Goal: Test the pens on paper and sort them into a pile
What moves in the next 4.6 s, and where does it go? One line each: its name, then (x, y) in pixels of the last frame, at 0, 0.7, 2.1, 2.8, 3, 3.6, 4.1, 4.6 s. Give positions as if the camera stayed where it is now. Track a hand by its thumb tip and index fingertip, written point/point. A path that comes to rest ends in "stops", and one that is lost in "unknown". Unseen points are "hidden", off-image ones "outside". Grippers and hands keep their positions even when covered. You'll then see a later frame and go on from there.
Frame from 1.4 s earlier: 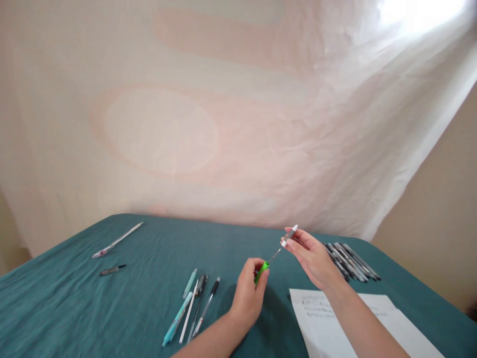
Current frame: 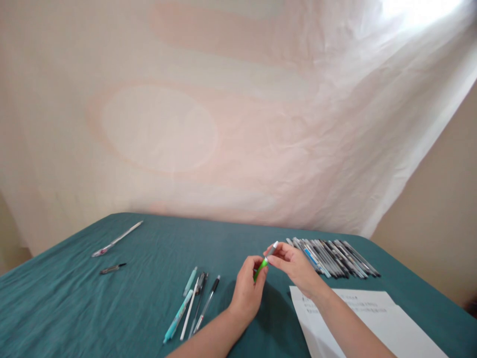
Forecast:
green pen body: (261, 267) (260, 267) (261, 270) (262, 268) (262, 267) (266, 267) (274, 263) (289, 272)
gray pen grip with white tip: (272, 250) (272, 252) (273, 259) (273, 258) (273, 254) (275, 254) (285, 247) (286, 253)
left hand: (266, 267)/(268, 265) (265, 267)/(268, 265) (265, 269)/(268, 268) (267, 269)/(268, 268) (267, 268)/(268, 266) (271, 268)/(272, 268) (277, 275)/(277, 257) (294, 307)/(304, 288)
right hand: (271, 257)/(268, 252) (272, 255)/(268, 248) (278, 251)/(274, 254) (277, 250)/(273, 254) (280, 248)/(271, 245) (280, 247)/(271, 247) (289, 239)/(282, 241) (284, 241)/(279, 248)

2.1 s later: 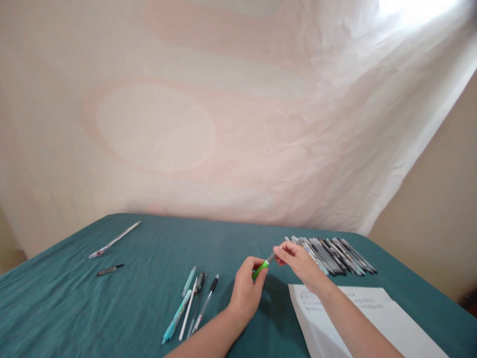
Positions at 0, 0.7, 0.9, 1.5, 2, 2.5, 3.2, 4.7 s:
green pen body: (260, 268) (261, 267) (261, 266) (265, 266) (274, 262) (288, 270) (280, 262) (382, 300)
gray pen grip with white tip: (272, 258) (272, 257) (272, 252) (273, 253) (283, 246) (284, 252) (276, 241) (353, 303)
left hand: (265, 268)/(267, 267) (266, 268)/(267, 267) (266, 267)/(268, 265) (270, 267)/(271, 266) (276, 273)/(276, 256) (294, 305)/(303, 286) (286, 292)/(294, 273) (308, 337)/(318, 325)
right hand: (277, 249)/(273, 252) (276, 248)/(272, 253) (279, 247)/(270, 244) (279, 246)/(270, 246) (288, 237)/(281, 240) (283, 240)/(278, 247) (284, 244)/(278, 230) (353, 298)/(358, 307)

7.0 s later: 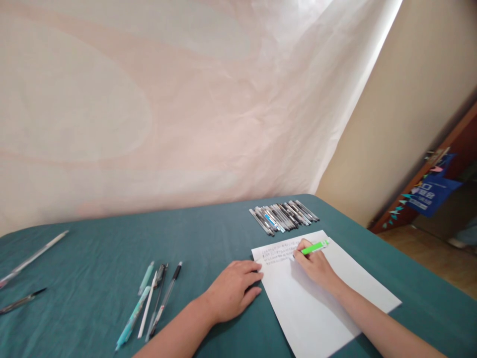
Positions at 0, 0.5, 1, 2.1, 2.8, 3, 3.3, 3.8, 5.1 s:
green pen body: (312, 248) (314, 247) (314, 248) hidden (236, 246) (237, 246) (238, 246) (228, 236) (254, 222)
gray pen grip with white tip: (295, 256) (296, 254) (297, 255) hidden (232, 225) (233, 226) (234, 226) (221, 222) (250, 216)
left hand: (261, 292)/(269, 280) (262, 292)/(269, 280) (261, 292)/(269, 280) (268, 306)/(270, 271) (246, 270)/(249, 257) (245, 269)/(249, 257) (246, 268)/(251, 261) (241, 260)/(244, 251) (244, 276)/(246, 267)

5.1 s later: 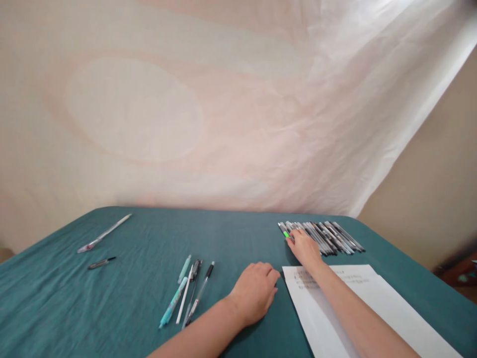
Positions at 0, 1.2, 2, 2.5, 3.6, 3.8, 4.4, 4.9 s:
clear pen with black grip: (202, 288) (199, 285) (199, 287) (226, 278) (254, 265) (259, 267) (252, 252) (248, 253)
thin ink refill: (190, 302) hidden hidden hidden (243, 259) (248, 262) (241, 246) (217, 227)
dark translucent pen cap: (195, 270) hidden hidden hidden (209, 264) stops
left hand: (278, 290)/(280, 281) (182, 284)/(189, 274) (181, 289)/(190, 276) unknown
right hand: (289, 238)/(291, 238) (184, 323)/(176, 321) (187, 321)/(190, 319) (227, 301)/(227, 303) (258, 272)/(254, 268) (265, 273)/(262, 272) (252, 262)/(252, 259) (253, 263)/(249, 263)

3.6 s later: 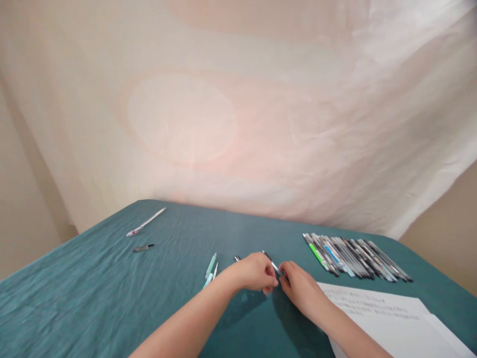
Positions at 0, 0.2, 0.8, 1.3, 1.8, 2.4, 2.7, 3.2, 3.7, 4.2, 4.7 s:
clear pen with black grip: (279, 271) (283, 274) (278, 257) (274, 258) stops
thin ink refill: (271, 264) (275, 267) (270, 250) (246, 228) (248, 229) (255, 234) hidden hidden hidden hidden hidden
small metal pen nose cone: hidden hidden hidden hidden hidden hidden hidden hidden hidden (245, 253) (251, 232)
left hand: (273, 284)/(273, 290) (282, 287)/(284, 295) (270, 245)/(269, 249) (244, 221)/(244, 222) (246, 221)/(245, 223) (255, 231)/(256, 231) (252, 252)/(249, 248) (244, 266)/(238, 270) (234, 272)/(235, 274) (245, 255)/(246, 256) (247, 235)/(253, 233)
right hand: (284, 279)/(280, 274) (291, 282)/(289, 280) (280, 268)/(279, 265) (281, 269)/(276, 268) (280, 269)/(276, 270) (280, 269)/(276, 267) (282, 267)/(277, 265) stops

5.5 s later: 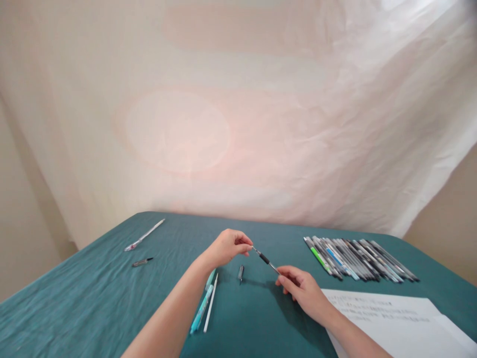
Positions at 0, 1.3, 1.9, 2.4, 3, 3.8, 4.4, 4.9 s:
clear pen with black grip: (274, 267) (276, 266) (275, 262) (275, 261) (279, 256) (346, 268) (433, 317) (426, 317)
small metal pen nose cone: (253, 248) (257, 254) (255, 251) (255, 251) (260, 246) (314, 266) (381, 308) (381, 311)
left hand: (252, 248)/(252, 248) (257, 255)/(258, 254) (255, 253)/(256, 252) (255, 252)/(256, 251) (262, 247)/(261, 247) outside/(342, 320) outside/(346, 326) (340, 355)/(346, 326)
right hand: (280, 277)/(275, 274) (287, 269)/(281, 273) (285, 270)/(283, 266) (287, 267)/(285, 271) (294, 260)/(290, 265) (328, 262)/(321, 264) (386, 304)/(392, 315) (385, 306)/(393, 318)

